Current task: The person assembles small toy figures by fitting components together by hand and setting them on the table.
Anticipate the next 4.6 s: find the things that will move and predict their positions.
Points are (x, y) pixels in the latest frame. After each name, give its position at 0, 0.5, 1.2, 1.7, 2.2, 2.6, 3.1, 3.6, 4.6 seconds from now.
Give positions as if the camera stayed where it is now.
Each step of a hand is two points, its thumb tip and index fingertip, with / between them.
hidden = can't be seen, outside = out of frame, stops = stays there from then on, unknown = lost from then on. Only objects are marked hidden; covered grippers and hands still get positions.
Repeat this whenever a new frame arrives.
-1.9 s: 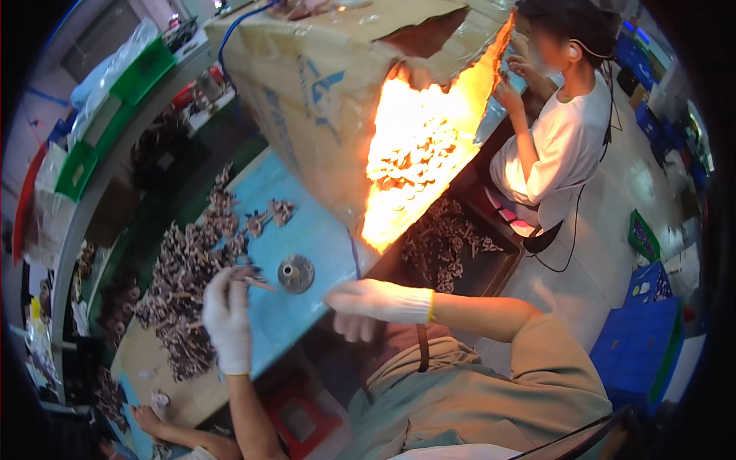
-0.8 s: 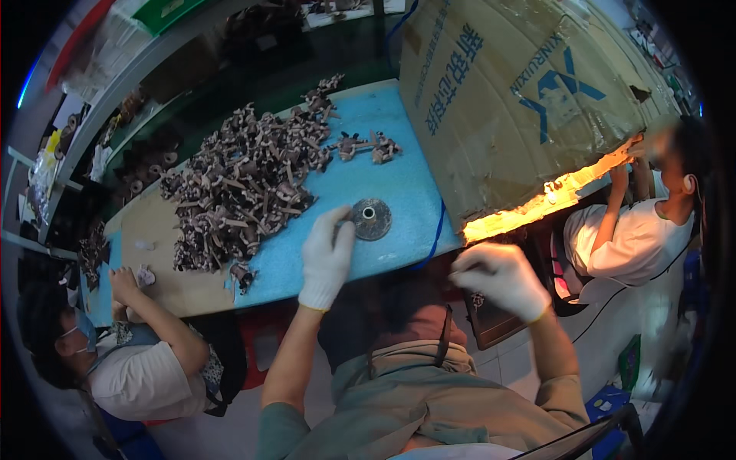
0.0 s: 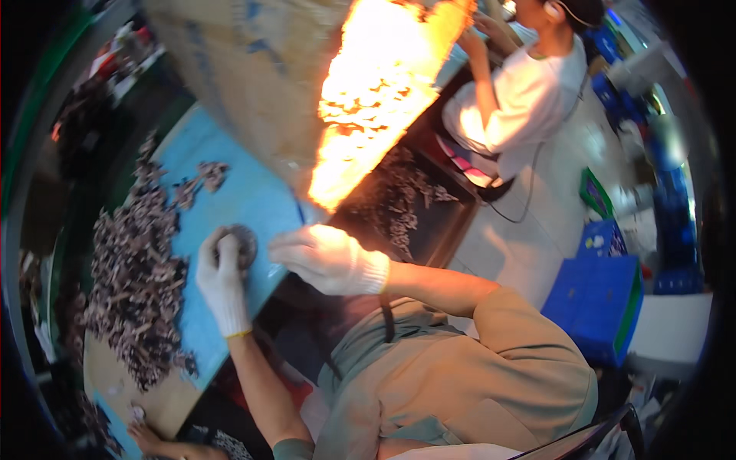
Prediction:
brown toy figure: hidden hidden (315, 244) (237, 240) (239, 244) (241, 248) hidden hidden hidden
left hand: (227, 237)/(226, 231) (222, 233)/(230, 232) (253, 236)/(238, 222) (247, 243)/(231, 226) (221, 210)/(224, 199) (239, 261)/(248, 247) (113, 268)/(105, 262) (213, 249)/(212, 237) (229, 245)/(226, 229)
right hand: (294, 265)/(276, 259) (443, 205)/(444, 196) (296, 235)/(295, 226) (231, 236)/(237, 215) (248, 221)/(246, 210) (244, 275)/(232, 243) (351, 134)/(349, 128) (327, 79)/(335, 71) (252, 238)/(238, 234)

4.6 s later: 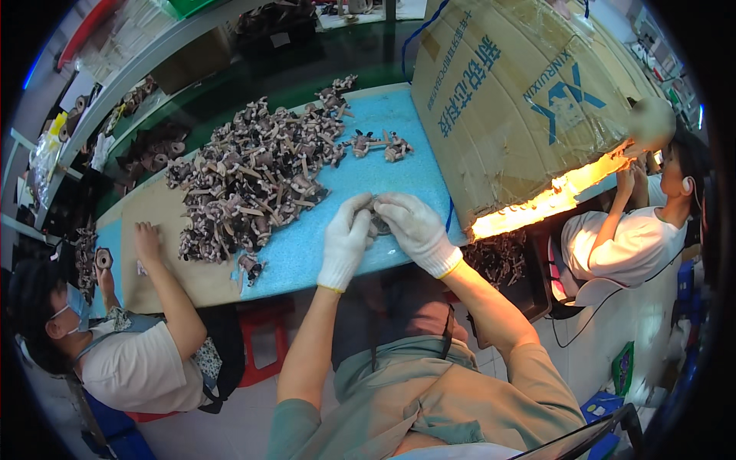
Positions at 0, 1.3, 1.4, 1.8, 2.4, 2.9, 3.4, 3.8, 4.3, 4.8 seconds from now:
brown toy figure: hidden (501, 304) (501, 297) (509, 294) (422, 263) (396, 202) (381, 209) (374, 205) (377, 211) (381, 217)
left hand: (364, 209)/(367, 195) (392, 213)/(378, 196) (386, 213)/(380, 201) (383, 206)/(377, 196) (391, 212)/(382, 196) (397, 213)/(389, 199) (394, 216)/(385, 200) (362, 204)/(360, 187) (372, 177)/(387, 178) (383, 213)/(383, 211)
right hand: (389, 216)/(382, 205) (515, 290)/(516, 288) (515, 282)/(512, 280) (525, 268)/(514, 286) (425, 244)/(413, 229) (387, 204)/(401, 197) (378, 206)/(393, 194) (376, 202)/(393, 193) (386, 210)/(394, 203) (374, 205)/(380, 199)

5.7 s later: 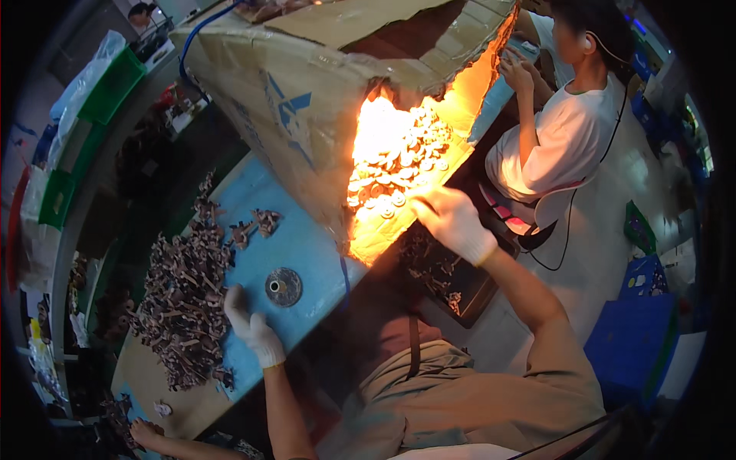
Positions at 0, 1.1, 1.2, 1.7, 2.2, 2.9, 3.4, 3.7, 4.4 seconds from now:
small tan plastic disc: hidden (319, 301) (308, 315) (300, 323) (300, 318) (294, 316) (290, 314) (287, 313) hidden
small tan plastic disc: hidden (318, 302) (306, 316) (299, 324) (298, 320) (292, 317) (287, 316) (285, 315) hidden
left hand: (256, 314)/(240, 288) (314, 311)/(327, 300) (299, 319)/(312, 313) (284, 325)/(295, 318) (284, 320)/(298, 311) (278, 316)/(295, 313) (277, 308)/(295, 306) (275, 313)/(290, 307) (270, 310)/(276, 312)
right hand: (416, 204)/(414, 195) (326, 305)/(319, 294) (312, 318)/(302, 306) (296, 332)/(285, 321) (296, 328)/(283, 315) (292, 331)/(278, 321) (292, 323)/(279, 314) (286, 324)/(279, 314) (289, 313)/(285, 304)

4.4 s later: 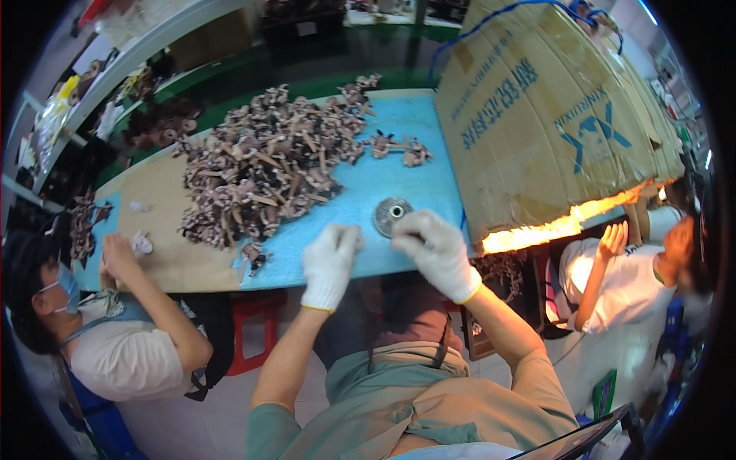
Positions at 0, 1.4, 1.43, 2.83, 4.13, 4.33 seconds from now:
small tan plastic disc: hidden (382, 213) (383, 214) (405, 212) (400, 208) (398, 212)
brown toy figure: hidden (468, 319) (468, 319) (491, 301) (426, 202) (413, 199)
left hand: (359, 231)/(357, 236) (386, 199)/(383, 198) (386, 199)/(383, 197) (387, 253)/(387, 243) (401, 234)/(382, 204) (405, 224)/(394, 203)
right hand: (395, 247)/(399, 237) (466, 330)/(482, 326) (466, 329)/(482, 326) (494, 302)/(504, 297) (411, 200)/(425, 197) (398, 197)/(417, 194)

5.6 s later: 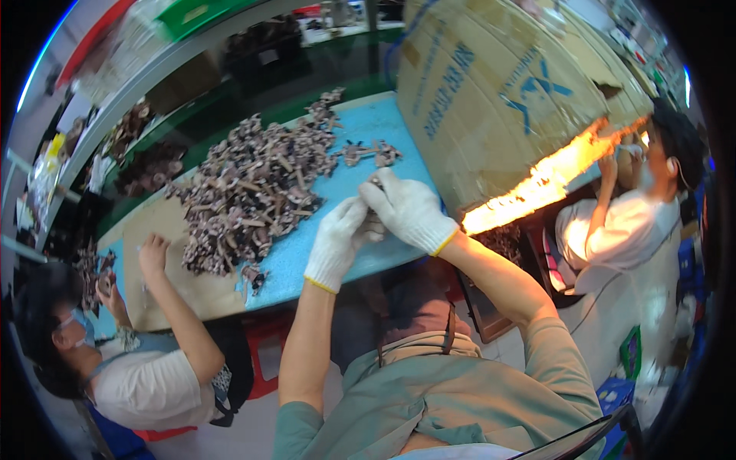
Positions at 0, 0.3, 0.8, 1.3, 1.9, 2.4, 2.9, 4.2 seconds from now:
small tan plastic disc: (333, 237) (333, 237) (344, 232) (355, 227) (374, 210) hidden hidden hidden
brown toy figure: (374, 190) (305, 164) hidden hidden hidden hidden hidden hidden
brown toy figure: hidden hidden (492, 282) (486, 287) (437, 239) (363, 205) hidden (381, 207)
left hand: (363, 200)/(376, 201) (306, 162)/(300, 154) (333, 243)/(327, 232) (349, 219)/(342, 213) (369, 206)/(367, 206) (357, 196)/(358, 193) (363, 188)/(370, 182) (340, 189)/(359, 193)
right hand: (371, 199)/(372, 183) (416, 253)/(414, 230) (490, 287)/(496, 281) (481, 293)/(491, 290) (428, 242)/(425, 225) (373, 207)/(376, 192) (372, 218)/(372, 205) (376, 180)/(376, 175)

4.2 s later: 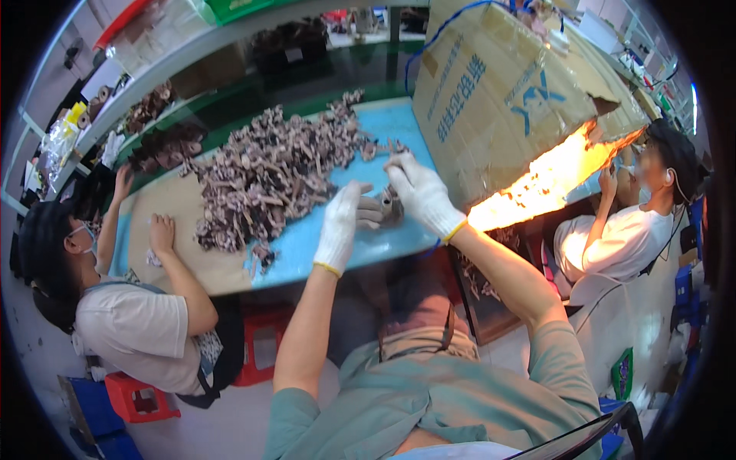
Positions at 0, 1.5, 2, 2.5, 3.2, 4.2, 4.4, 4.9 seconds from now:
brown toy figure: (391, 198) (384, 277) (381, 260) (392, 255) (329, 175) hidden hidden hidden
left hand: (354, 177)/(371, 186) (381, 280)/(376, 278) (377, 251)/(388, 257) (389, 244)/(396, 245) (325, 175)/(326, 157) (366, 221)/(370, 197) (368, 226)/(373, 200) (373, 196)/(373, 197)
right hand: (389, 172)/(389, 168) (388, 248)/(387, 247) (387, 240)/(390, 235) (397, 227)/(399, 218) (475, 236)/(471, 236) (444, 243)/(438, 241) (391, 206)/(389, 203) (391, 232)/(391, 218)

